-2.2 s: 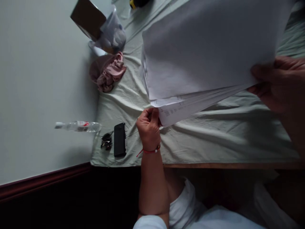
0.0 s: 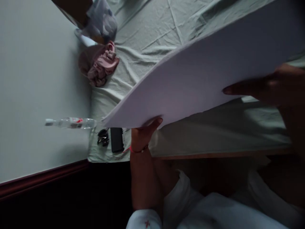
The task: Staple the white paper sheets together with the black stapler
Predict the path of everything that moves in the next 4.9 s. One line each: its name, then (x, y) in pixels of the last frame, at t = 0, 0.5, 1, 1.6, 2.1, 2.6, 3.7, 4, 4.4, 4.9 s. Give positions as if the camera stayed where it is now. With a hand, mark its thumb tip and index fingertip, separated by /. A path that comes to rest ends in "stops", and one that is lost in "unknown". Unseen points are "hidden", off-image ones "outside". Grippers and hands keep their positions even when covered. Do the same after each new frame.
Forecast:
stack of white paper sheets: (200, 80) (198, 75) (195, 69) (186, 75) (202, 74) (203, 68) (198, 66) (201, 67) (198, 68) (197, 69)
black stapler: hidden (139, 116) (139, 116) (139, 116) (139, 116) (139, 116) (139, 116) (143, 115) (148, 113) (149, 113)

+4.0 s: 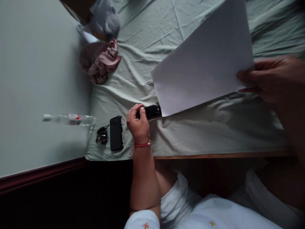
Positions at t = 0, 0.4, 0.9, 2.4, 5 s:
right hand: (239, 74)/(238, 70) (236, 77)/(231, 76) (233, 78)/(229, 74) unknown

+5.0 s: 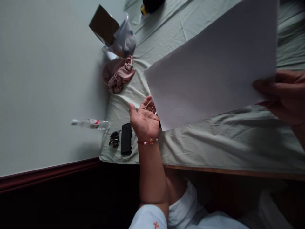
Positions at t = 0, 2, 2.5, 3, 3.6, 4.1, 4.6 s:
stack of white paper sheets: hidden (214, 75) (214, 75) (215, 74) (206, 80) (206, 75) (206, 87)
left hand: (128, 99)/(151, 99) (161, 99)/(158, 108) (162, 100)/(159, 108) (162, 99)/(159, 108) (159, 102)/(157, 104) (164, 111)/(154, 106) (165, 119)/(155, 108)

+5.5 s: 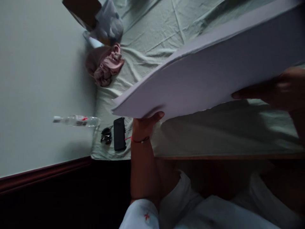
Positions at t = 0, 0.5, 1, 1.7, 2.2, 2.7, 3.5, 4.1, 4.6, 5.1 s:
stack of white paper sheets: (203, 75) (205, 69) (198, 69) (207, 71) (201, 76) (202, 71) (199, 77) (202, 73) (210, 63) (220, 52)
left hand: (163, 112)/(153, 102) (163, 104)/(154, 96) (163, 96)/(155, 94) (147, 95)/(145, 92) (146, 100)/(145, 99) (150, 102)/(151, 103) (147, 100)/(149, 106) (154, 103)/(154, 96) (150, 102)/(153, 98) (158, 89)/(150, 82)

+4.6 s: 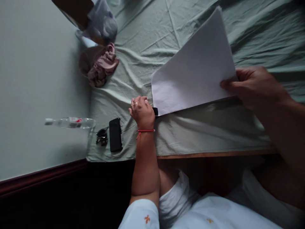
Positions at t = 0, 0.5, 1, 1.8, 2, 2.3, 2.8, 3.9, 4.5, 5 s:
stack of white paper sheets: (203, 63) (212, 52) (211, 54) (201, 70) (209, 62) (215, 65) (217, 61) (219, 57) stops
black stapler: (153, 112) (146, 113) stops
left hand: (146, 102)/(148, 98) (152, 89)/(145, 82) (165, 94)/(154, 87) (171, 105)/(169, 102) (173, 107)/(166, 104) (172, 108)/(168, 120) (173, 107)/(168, 117) (176, 110)/(168, 115) (174, 110)/(168, 113) (172, 108)/(167, 116)

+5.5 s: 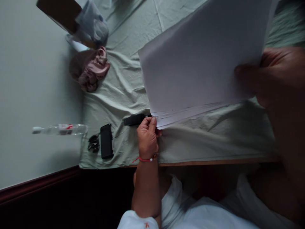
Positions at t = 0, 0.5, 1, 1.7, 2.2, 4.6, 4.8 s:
stack of white paper sheets: (201, 64) (201, 64) (201, 64) (200, 64) (195, 66) (188, 93) (178, 80)
left hand: (158, 115)/(156, 123) (159, 115)/(156, 122) (159, 115)/(156, 123) (158, 116)/(155, 122) (153, 116)/(153, 120) (146, 125)/(141, 121) (142, 120)/(140, 115)
right hand: (244, 71)/(241, 75) (245, 72)/(241, 75) (244, 72)/(240, 75) (245, 72)/(240, 74) (243, 71)/(239, 75) (215, 108)/(214, 96) (216, 99)/(215, 95)

